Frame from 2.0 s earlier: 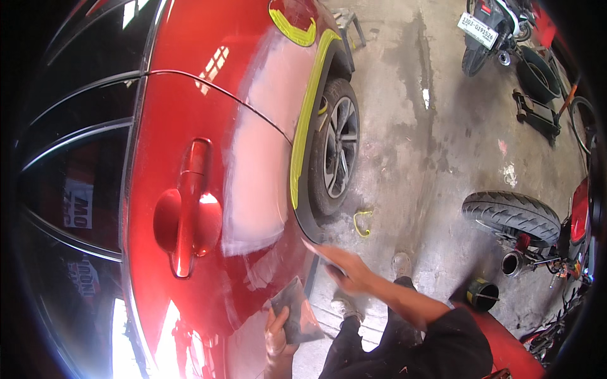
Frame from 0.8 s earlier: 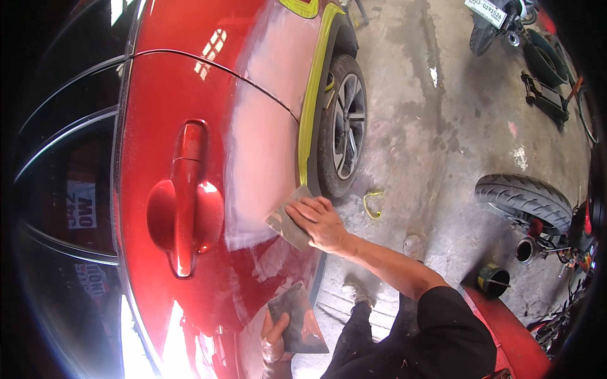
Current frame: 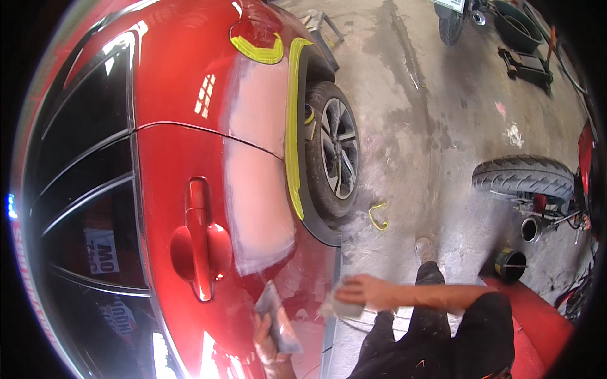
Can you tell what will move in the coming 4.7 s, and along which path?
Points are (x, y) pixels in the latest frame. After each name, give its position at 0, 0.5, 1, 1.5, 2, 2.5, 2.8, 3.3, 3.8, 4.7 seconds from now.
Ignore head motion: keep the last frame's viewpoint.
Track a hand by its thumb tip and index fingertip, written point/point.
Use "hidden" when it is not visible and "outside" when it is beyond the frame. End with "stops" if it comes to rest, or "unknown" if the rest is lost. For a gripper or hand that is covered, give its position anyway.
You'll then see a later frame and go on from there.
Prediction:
wide metal putty spreader: (277, 319) (287, 331) (291, 330) (294, 330) (309, 315) (292, 335) (293, 336) (297, 336) (341, 312) (276, 238)
metal putty spreader with dark grip: (343, 301) (282, 152) (285, 221) (303, 251) (346, 336) (276, 163) (282, 210) (314, 254) (417, 237) (397, 179)
left hand: (267, 318)/(264, 302) (276, 330)/(273, 315) (278, 327)/(274, 313) (282, 326)/(277, 311) (295, 311)/(296, 300) (279, 333)/(277, 319) (281, 334)/(280, 320) (285, 333)/(283, 319) (331, 308)/(331, 293) (262, 234)/(254, 212)
right hand: (362, 298)/(337, 293) (288, 172)/(282, 161) (293, 228)/(282, 206) (311, 258)/(298, 242) (351, 332)/(324, 332) (292, 173)/(274, 150) (299, 220)/(278, 198) (327, 263)/(307, 246) (416, 241)/(414, 240) (400, 198)/(374, 166)

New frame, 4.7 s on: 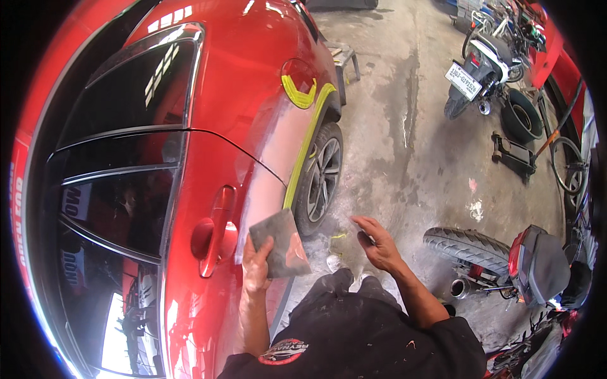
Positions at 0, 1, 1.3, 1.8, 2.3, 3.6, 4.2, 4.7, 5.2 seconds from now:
wide metal putty spreader: (279, 244) (216, 119) (190, 140) (197, 131) (191, 143) (198, 129) (190, 141) (186, 145) (198, 130)
metal putty spreader with dark grip: (363, 230) (332, 144) (312, 147) (297, 132) (308, 138) (306, 148) (299, 134) (298, 140) (316, 133)
left hand: (271, 240)/(267, 223) (204, 111)/(200, 101) (177, 125)/(174, 120) (187, 129)/(182, 114) (179, 139)/(175, 124) (193, 130)/(191, 110) (184, 136)/(174, 120) (180, 139)/(173, 124) (194, 132)/(190, 114)
right hand: (362, 241)/(353, 218) (332, 139)/(327, 135) (309, 139)/(306, 136) (297, 135)/(304, 129) (306, 138)/(307, 134) (303, 148)/(307, 146) (296, 136)/(302, 129) (294, 140)/(303, 134) (314, 133)/(314, 130)

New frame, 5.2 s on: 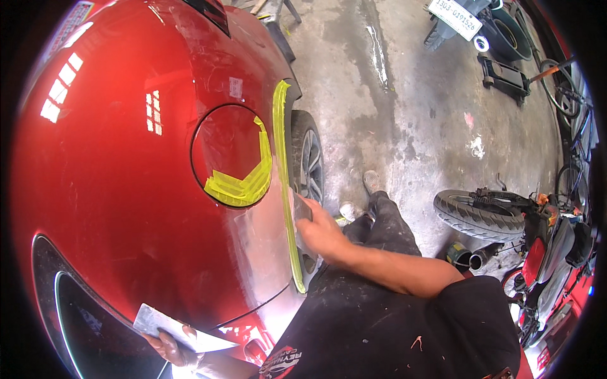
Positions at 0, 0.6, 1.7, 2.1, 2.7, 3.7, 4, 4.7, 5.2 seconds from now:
metal putty spreader with dark grip: (301, 210) (266, 234) (283, 173) (281, 174) (371, 165) (276, 187) (274, 206) (282, 190) (297, 215)
left hand: (174, 329)/(157, 330) (170, 331)/(143, 328) (173, 330)/(151, 330) (170, 332)/(160, 335) (171, 327)/(141, 323) (164, 336)/(141, 322) (158, 338)/(138, 322) (164, 338)/(136, 319) (158, 338)/(139, 323)
right hand: (299, 222)/(293, 198) (261, 250)/(265, 215) (278, 178)/(271, 165) (281, 178)/(280, 159) (373, 169)/(362, 139) (275, 202)/(280, 183) (277, 227)/(277, 192) (283, 208)/(281, 184) (303, 229)/(295, 196)

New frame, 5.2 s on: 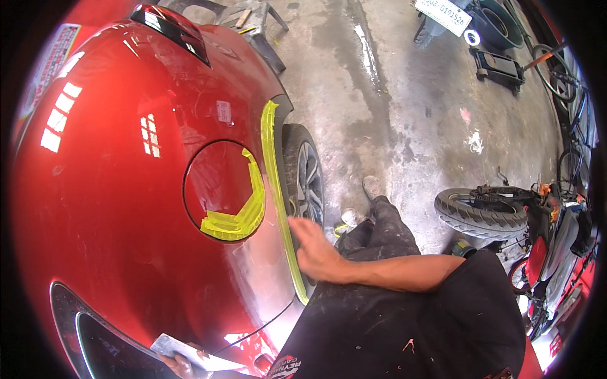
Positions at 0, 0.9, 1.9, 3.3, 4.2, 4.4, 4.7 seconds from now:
wide metal putty spreader: (193, 355) (192, 357) (192, 355) (191, 354) (191, 348) (191, 347) (182, 338)
metal putty spreader with dark grip: (294, 237) (275, 233) (282, 238) (280, 230) (252, 269) (252, 273) (307, 243)
left hand: (173, 357)/(153, 344) (178, 355)/(153, 348) (172, 353)/(151, 341) (172, 353)/(152, 338) (186, 347)/(166, 345) (184, 345)/(172, 347) (173, 339)/(154, 334)
right hand: (301, 250)/(291, 219) (289, 250)/(273, 217) (280, 253)/(278, 224) (277, 244)/(276, 216) (243, 294)/(250, 249) (260, 295)/(250, 259) (306, 242)/(297, 226)

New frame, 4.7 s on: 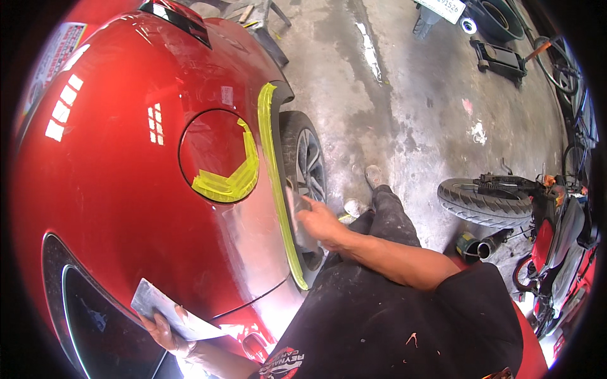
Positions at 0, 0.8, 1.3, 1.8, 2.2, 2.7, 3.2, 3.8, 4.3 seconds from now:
wide metal putty spreader: (173, 314) (174, 309) (175, 305) (200, 289) (244, 294) (253, 306) (188, 351) (197, 350) (199, 352)
metal putty spreader with dark grip: (302, 218) (257, 240) (315, 219) (310, 208) (322, 243) (316, 314) (305, 233) (297, 245) (306, 233)
left hand: (163, 314)/(144, 308) (160, 313)/(144, 301) (157, 310)/(141, 293) (184, 292)/(167, 272) (228, 288)/(222, 268) (236, 303)/(220, 281) (173, 354)/(157, 336) (179, 357)/(162, 338) (182, 363)/(166, 344)
right hand: (300, 215)/(293, 201) (247, 253)/(265, 221) (309, 218)/(302, 207) (321, 227)/(302, 196) (322, 272)/(304, 240) (348, 311)/(311, 317) (305, 249)/(303, 251) (296, 264)/(304, 266) (311, 259)/(314, 259)

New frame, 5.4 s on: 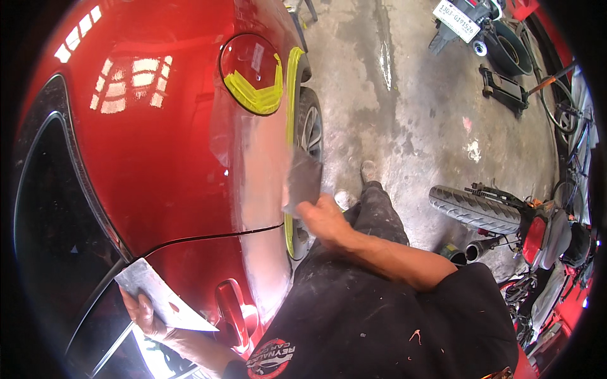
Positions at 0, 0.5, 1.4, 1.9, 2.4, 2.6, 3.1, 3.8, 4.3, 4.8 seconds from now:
wide metal putty spreader: (161, 298) (158, 296) (157, 284) (263, 222) (291, 192) (249, 177) (361, 211) (306, 184) (352, 193) (321, 167)
metal putty spreader with dark grip: (303, 183) (298, 187) (405, 159) (421, 152) (400, 168) (397, 205) (367, 126) (424, 158) (414, 182) (560, 186)
left hand: (136, 303)/(126, 276) (139, 295)/(121, 275) (136, 286)/(122, 258) (246, 221)/(220, 198) (281, 203)/(247, 170) (216, 195)/(206, 167) (342, 230)/(332, 193) (287, 175)/(277, 134) (344, 170)/(335, 137) (311, 163)/(298, 142)
right hand: (302, 207)/(302, 212) (294, 204)/(295, 214) (395, 173)/(389, 164) (409, 181)/(403, 159) (415, 191)/(406, 165) (393, 207)/(388, 189) (387, 167)/(373, 119) (427, 155)/(437, 123) (419, 177)/(411, 132) (571, 188)/(568, 141)

